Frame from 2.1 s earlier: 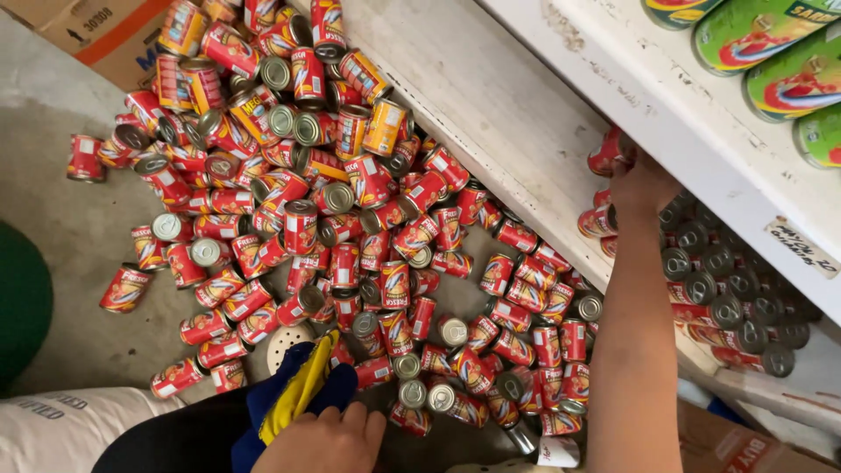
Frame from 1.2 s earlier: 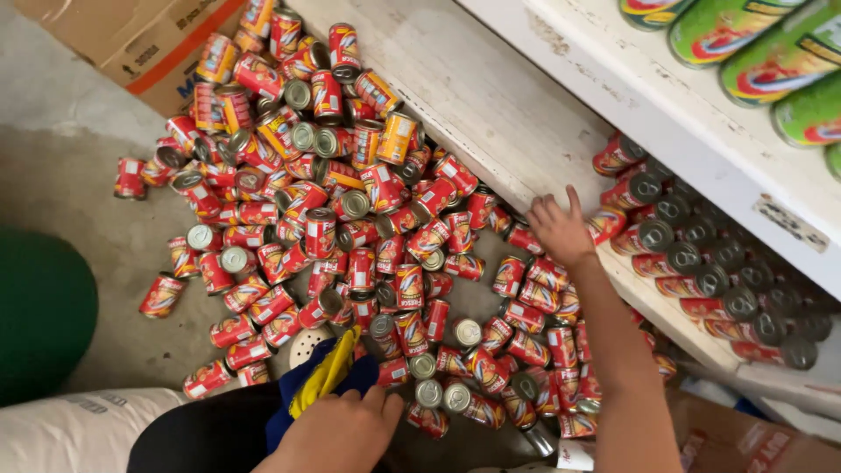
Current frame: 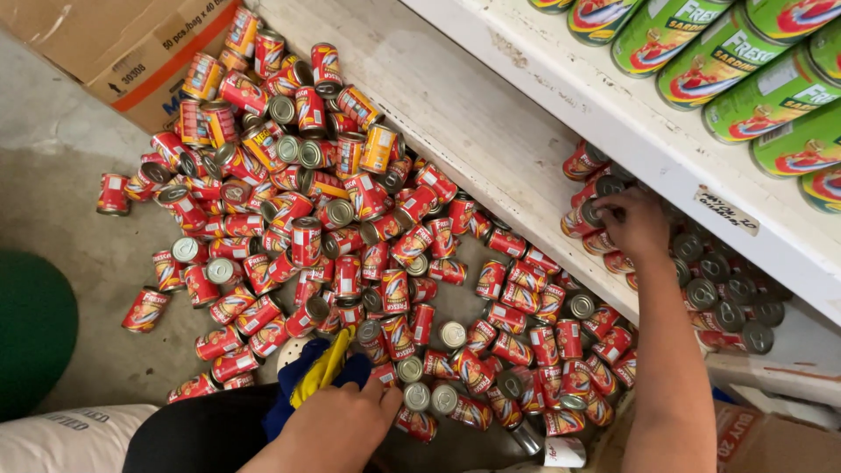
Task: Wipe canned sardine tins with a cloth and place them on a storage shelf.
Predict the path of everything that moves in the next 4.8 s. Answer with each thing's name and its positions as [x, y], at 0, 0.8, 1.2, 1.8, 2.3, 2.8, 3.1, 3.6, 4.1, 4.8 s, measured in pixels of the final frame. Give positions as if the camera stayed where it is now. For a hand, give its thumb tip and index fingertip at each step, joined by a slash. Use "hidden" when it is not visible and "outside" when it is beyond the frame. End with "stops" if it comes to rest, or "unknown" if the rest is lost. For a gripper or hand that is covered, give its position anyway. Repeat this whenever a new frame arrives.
blue and yellow cloth: [315, 374] [323, 369] [325, 377] [450, 374] [445, 379] [462, 369] [499, 435] [495, 363] [482, 384] [465, 331]
red sardine tin: [490, 280] [490, 280] [484, 281] [551, 369] [552, 353] [556, 373] [557, 371] [548, 363] [543, 370] [545, 362]
left hand: [370, 416]/[379, 400] [366, 422]/[384, 398] [373, 429]/[389, 403] [568, 399]/[562, 361] [560, 409]/[558, 394] [571, 360]/[560, 347] [550, 308]/[552, 307] [528, 313]/[530, 304] [531, 311]/[540, 317] [534, 333]/[529, 316]
right hand: [602, 216]/[599, 207] [557, 225]/[572, 216] [487, 289]/[478, 261] [502, 392]/[553, 327] [523, 382]/[572, 329] [518, 385]/[576, 327] [516, 391]/[600, 348] [509, 380]/[584, 338] [507, 386]/[581, 354] [516, 369]/[566, 335]

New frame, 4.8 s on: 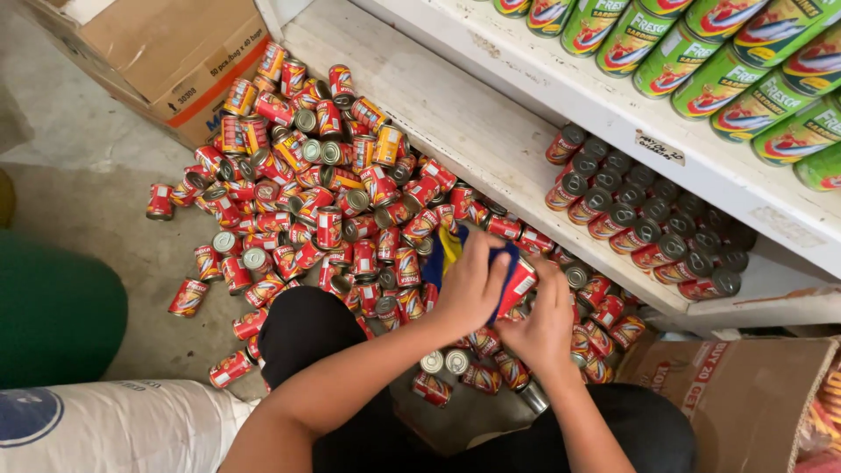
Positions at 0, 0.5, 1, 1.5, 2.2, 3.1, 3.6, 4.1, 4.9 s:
blue and yellow cloth: [449, 260] [439, 274] [444, 349] [463, 334] [417, 262] [412, 268] [386, 274] [448, 327] [449, 320]
left hand: [503, 255]/[500, 247] [495, 253]/[500, 250] [531, 306]/[517, 269] [496, 247]/[507, 258] [479, 231]/[471, 232] [516, 270]/[504, 268] [490, 263]/[479, 256] [488, 254]/[479, 265] [503, 279]/[506, 266]
right hand: [495, 299]/[529, 256] [487, 298]/[525, 265] [479, 308]/[527, 257] [487, 315]/[518, 264] [499, 300]/[539, 274] [505, 295]/[524, 265] [500, 301]/[516, 264] [505, 311]/[595, 246] [504, 298]/[517, 265]

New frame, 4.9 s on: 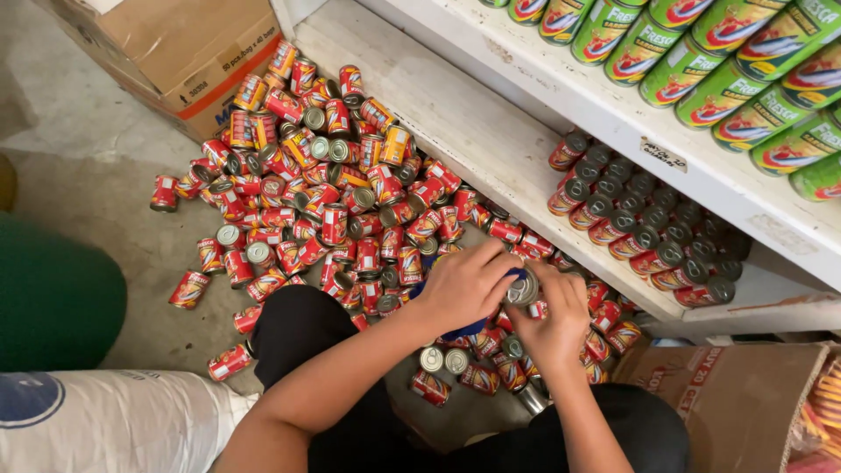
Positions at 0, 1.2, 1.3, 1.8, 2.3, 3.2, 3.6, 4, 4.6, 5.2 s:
blue and yellow cloth: [460, 315] [316, 260] [313, 244] [322, 231] [332, 234] [512, 334] [484, 278] [481, 303] [473, 291] [496, 314]
red sardine tin: [523, 289] [548, 158] [553, 152] [552, 156] [559, 156] stops
red sardine tin: hidden [455, 272] [455, 272] [455, 272] [455, 272] [550, 298] [580, 286] [567, 294] [563, 294] [553, 282]
left hand: [514, 276]/[517, 264] [333, 257]/[332, 231] [327, 258]/[328, 234] [336, 260]/[337, 240] [361, 250]/[361, 225] [567, 252]/[567, 243] [577, 307]/[587, 298] [558, 303]/[573, 293] [560, 298]/[582, 287] [541, 267]/[555, 256]
right hand: [512, 296]/[527, 264] [542, 168]/[560, 152] [544, 161]/[565, 147] [545, 163]/[565, 153] [437, 299]/[448, 268] [573, 277]/[557, 264] [606, 278]/[578, 272] [595, 278]/[578, 278] [585, 280]/[572, 277] [578, 261]/[572, 274]

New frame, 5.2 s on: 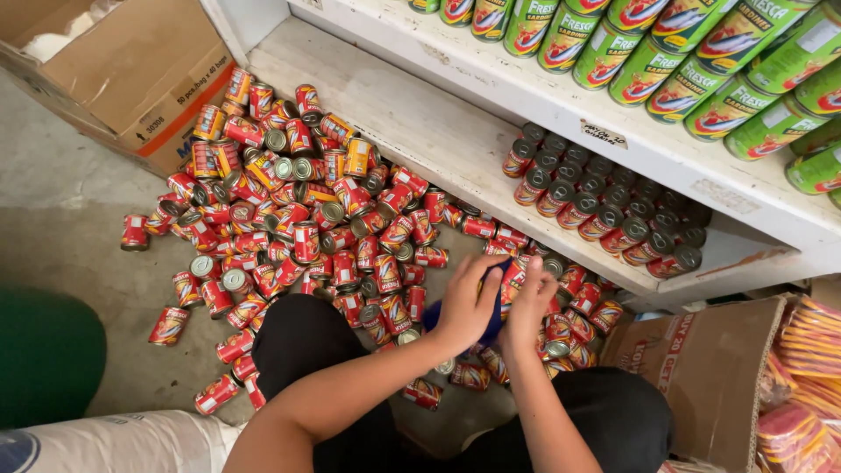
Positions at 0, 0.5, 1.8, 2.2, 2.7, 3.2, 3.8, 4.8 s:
blue and yellow cloth: [460, 319] [474, 366] [456, 357] [443, 289] [443, 352] [404, 294] [402, 287] [445, 344]
red sardine tin: [516, 282] [517, 289] [490, 303] [510, 309] [510, 300] [502, 302] stops
left hand: [497, 269]/[510, 257] [499, 272]/[509, 264] [497, 259]/[505, 274] [487, 248]/[484, 261] [499, 301]/[497, 296] [495, 290]/[503, 276] [491, 297]/[495, 291] [480, 312]/[485, 307]
right hand: [537, 259]/[537, 272] [541, 264]/[521, 268] [453, 304]/[499, 281] [480, 297]/[525, 288] [492, 297]/[521, 279] [476, 301]/[513, 277] [475, 303]/[508, 279] [489, 303]/[513, 279]

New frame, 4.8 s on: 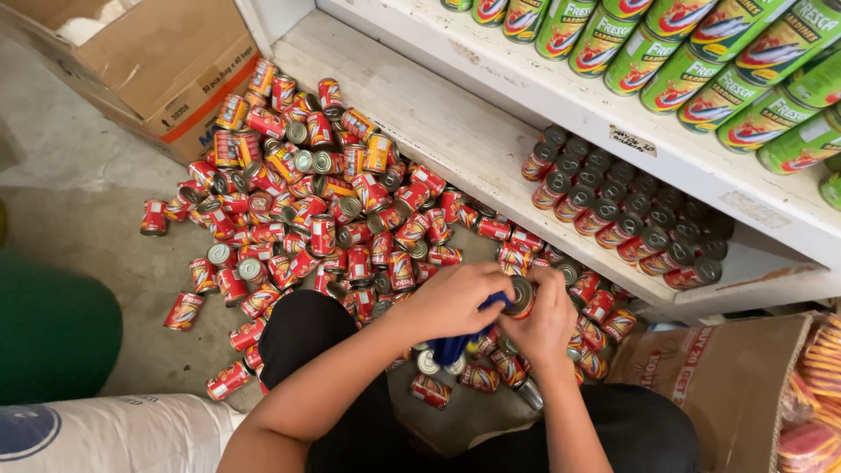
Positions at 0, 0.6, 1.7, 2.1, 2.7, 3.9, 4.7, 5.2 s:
blue and yellow cloth: [460, 339] [468, 350] [442, 292] [463, 294] [477, 321] [489, 336] [485, 339] [485, 368]
red sardine tin: [518, 297] [518, 296] [531, 299] [535, 298] [526, 297] [530, 301] [538, 296] [526, 307]
left hand: [497, 309]/[502, 304] [505, 317]/[508, 309] [534, 298]/[533, 291] [539, 293]/[535, 291] [530, 268]/[529, 258] [534, 295]/[539, 287] [524, 268]/[524, 268] [507, 283]/[512, 296]
right hand: [503, 300]/[529, 278] [507, 299]/[529, 277] [567, 269]/[535, 268] [570, 267]/[543, 272] [580, 267]/[521, 265] [573, 267]/[539, 263] [536, 300]/[546, 269] [484, 302]/[540, 289]

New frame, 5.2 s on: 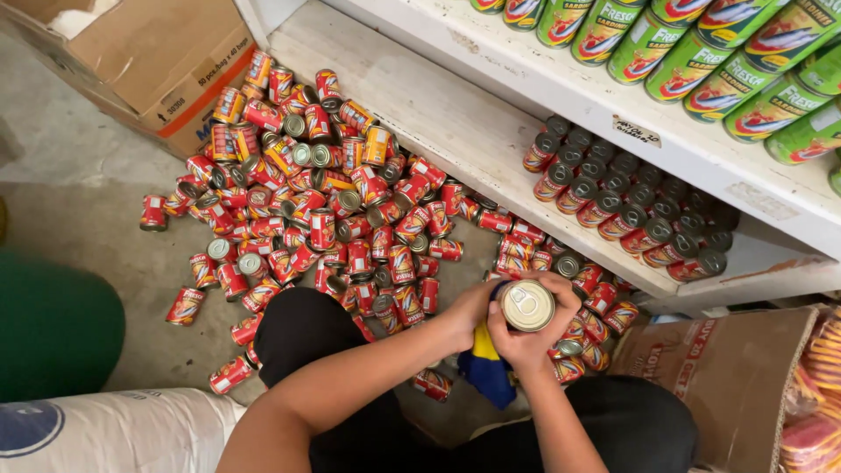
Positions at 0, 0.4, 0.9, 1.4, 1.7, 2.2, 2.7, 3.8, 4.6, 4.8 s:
blue and yellow cloth: [488, 365] [459, 342] [396, 259] [294, 233] [299, 224] [311, 224] [314, 228] [419, 295] [457, 277] [485, 330]
red sardine tin: [527, 306] [530, 301] [529, 249] [516, 175] [521, 166] stops
red sardine tin: hidden hidden [510, 268] [510, 268] [510, 268] [510, 268] [508, 270] [510, 274] [537, 266] [535, 266]
left hand: [510, 279]/[516, 292] [504, 274]/[504, 304] [442, 217]/[433, 246] [348, 246]/[333, 259] [329, 246]/[322, 265] [338, 245]/[330, 259] [346, 245]/[335, 257] [431, 207]/[424, 234] [528, 261]/[517, 245] [515, 238]/[514, 237]
right hand: [485, 300]/[542, 286] [493, 293]/[547, 278] [514, 262]/[546, 228] [523, 190]/[525, 161] [534, 183]/[532, 151] [535, 182]/[528, 158] [499, 256]/[489, 245] [499, 296]/[510, 256] [566, 241]/[538, 242] [573, 251]/[537, 244]

